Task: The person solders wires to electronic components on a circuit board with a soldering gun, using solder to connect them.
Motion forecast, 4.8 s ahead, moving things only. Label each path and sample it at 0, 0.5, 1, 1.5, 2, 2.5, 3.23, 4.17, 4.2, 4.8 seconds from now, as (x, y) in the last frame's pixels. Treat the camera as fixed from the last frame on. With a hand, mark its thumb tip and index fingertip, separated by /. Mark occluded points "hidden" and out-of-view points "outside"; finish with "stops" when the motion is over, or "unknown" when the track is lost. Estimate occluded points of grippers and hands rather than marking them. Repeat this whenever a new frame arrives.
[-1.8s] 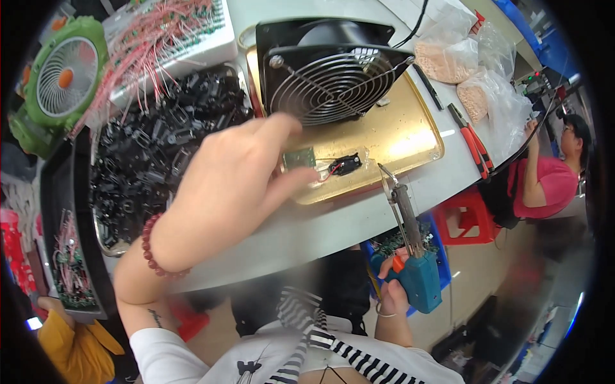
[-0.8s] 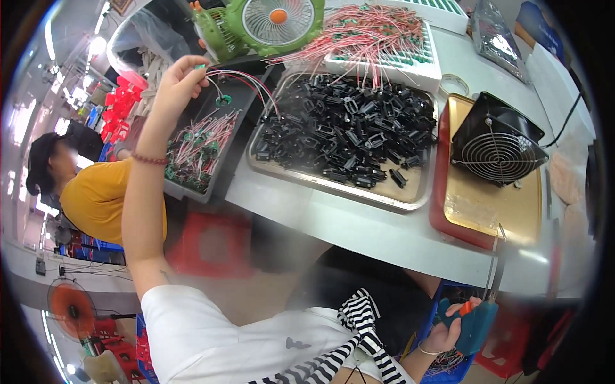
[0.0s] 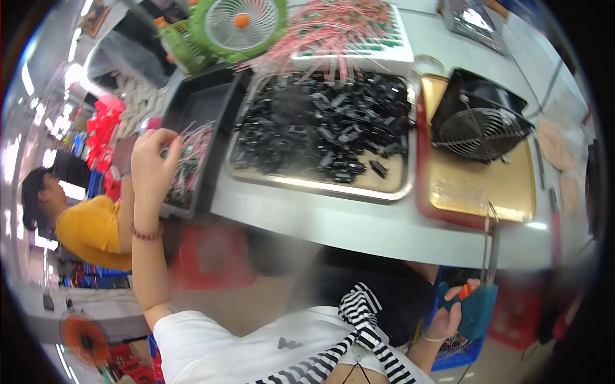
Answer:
teal soldering gun: (478, 300) (474, 307) (472, 305) (470, 307) (471, 309) (471, 309) (459, 306) (482, 312) (482, 312) (489, 305)
black plastic holder: (379, 169) (383, 168) (389, 167) (442, 188) (448, 183) (447, 188) (484, 176) stops
left hand: (179, 145)/(176, 145) (381, 174)/(378, 165) (383, 173)/(389, 163) (428, 189)/(433, 184) (434, 182)/(435, 176) (428, 192)/(434, 187) (371, 151)/(369, 144) (473, 176)/(480, 169) (471, 177)/(478, 170) (402, 100)/(400, 101)
right hand: (454, 305)/(471, 281) (451, 310)/(468, 290) (453, 309)/(465, 285) (451, 311)/(462, 289) (453, 311)/(465, 287) (453, 310)/(464, 288) (442, 297)/(466, 283) (468, 308)/(470, 295) (468, 308)/(470, 295) (469, 307)/(483, 287)

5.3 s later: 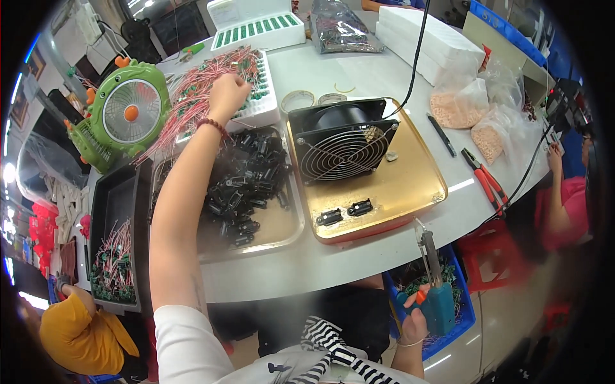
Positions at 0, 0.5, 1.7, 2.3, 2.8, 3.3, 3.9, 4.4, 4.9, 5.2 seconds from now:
teal soldering gun: (438, 296) (434, 293) (436, 299) (428, 300) (417, 302) (412, 305) (421, 301) (426, 298) stops
green circuit board with red and white wires: hidden (243, 218) (291, 214) (306, 215) (305, 228) (310, 222) (317, 214) (317, 213) stops
left hand: (248, 84)/(240, 87) (234, 180)/(222, 192) (316, 219)/(310, 227) (319, 227)/(328, 227) (317, 224)/(323, 216) (318, 220)/(314, 218) (320, 216)/(315, 216) (325, 218)/(318, 219) (323, 213)/(318, 216) (322, 213)/(316, 217)
right hand: (415, 311)/(424, 284) (411, 308)/(420, 283) (413, 313)/(424, 285) (401, 314)/(412, 282) (388, 312)/(396, 290) (384, 316)/(390, 295) (391, 319)/(405, 292) (396, 320)/(413, 290) stops

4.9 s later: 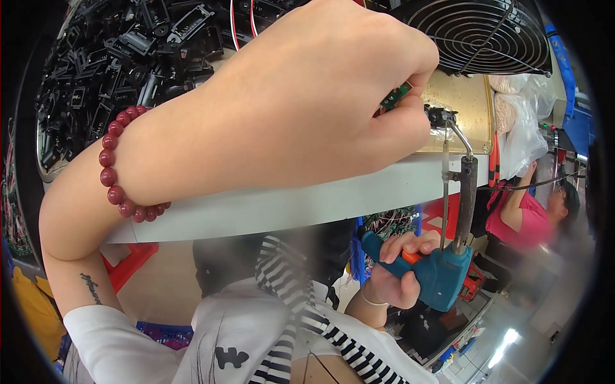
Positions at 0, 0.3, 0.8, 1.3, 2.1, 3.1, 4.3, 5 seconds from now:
teal soldering gun: (445, 265) (445, 265) (445, 265) (445, 265) (441, 265) (438, 265) (432, 265) (422, 265)
green circuit board with red and white wires: (394, 97) (396, 99) (400, 98) (401, 97) (402, 100) (390, 103) (389, 100) (376, 101)
left hand: (395, 102)/(386, 103) (394, 100)/(384, 103) (403, 101)/(393, 103) (406, 104)/(397, 104) (393, 101)/(383, 102) (378, 103)/(377, 98) (384, 103)/(379, 95) (375, 105)/(366, 95)
right hand: (406, 280)/(428, 245) (408, 280)/(428, 246) (408, 281)/(429, 245) (409, 280)/(428, 245) (401, 280)/(426, 240) (397, 279)/(414, 242) (393, 275)/(413, 239) (381, 270)/(398, 245)

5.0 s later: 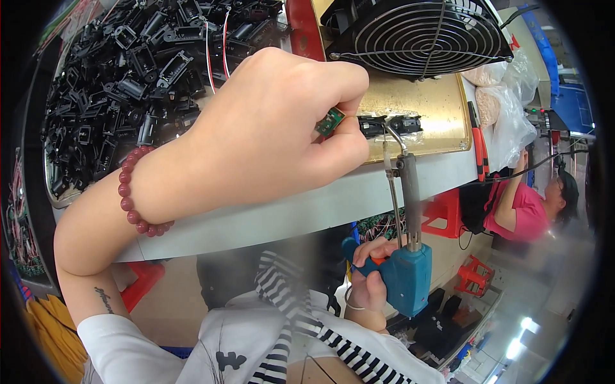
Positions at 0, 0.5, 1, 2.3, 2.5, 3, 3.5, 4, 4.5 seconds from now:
right hand: (367, 273)/(382, 249) (372, 275)/(380, 249) (378, 279)/(388, 245) (382, 278)/(395, 238) (382, 278)/(394, 237) (381, 276)/(393, 236) (383, 283)/(391, 240) stops

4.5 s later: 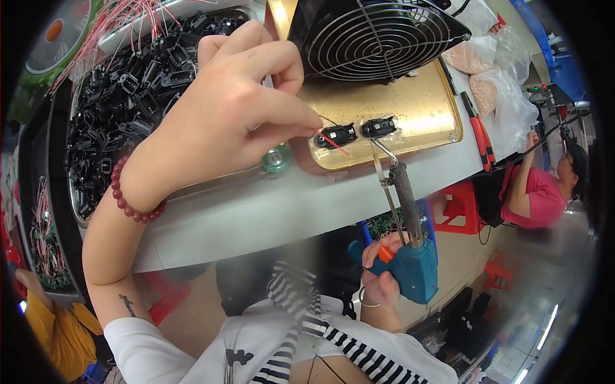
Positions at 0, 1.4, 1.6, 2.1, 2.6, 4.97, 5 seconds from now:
green circuit board with red and white wires: hidden (287, 93) (287, 93) (290, 92) (290, 91) (298, 89) (299, 89)
left hand: (287, 134)/(304, 124) (287, 139)/(289, 136) (286, 138)/(287, 136) (289, 140)/(291, 138) (288, 139)/(290, 136) (303, 138)/(301, 136) (303, 138)/(301, 136)
right hand: (384, 282)/(393, 239) (370, 272)/(379, 243) (371, 272)/(380, 245) (372, 273)/(377, 248) (371, 270)/(372, 250) (371, 266)/(369, 258) (372, 266)/(369, 258)

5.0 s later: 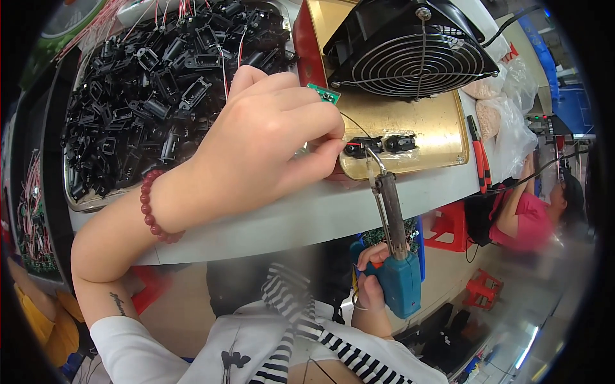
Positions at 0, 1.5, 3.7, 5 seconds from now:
teal soldering gun: (400, 271) (406, 272) (413, 253) (406, 265)
left hand: (320, 143)/(320, 142) (315, 147)/(320, 125) (209, 24)/(207, 19) unknown
right hand: (367, 275)/(364, 267) (376, 281)/(387, 246) (389, 264)/(397, 237) (387, 273)/(390, 246)

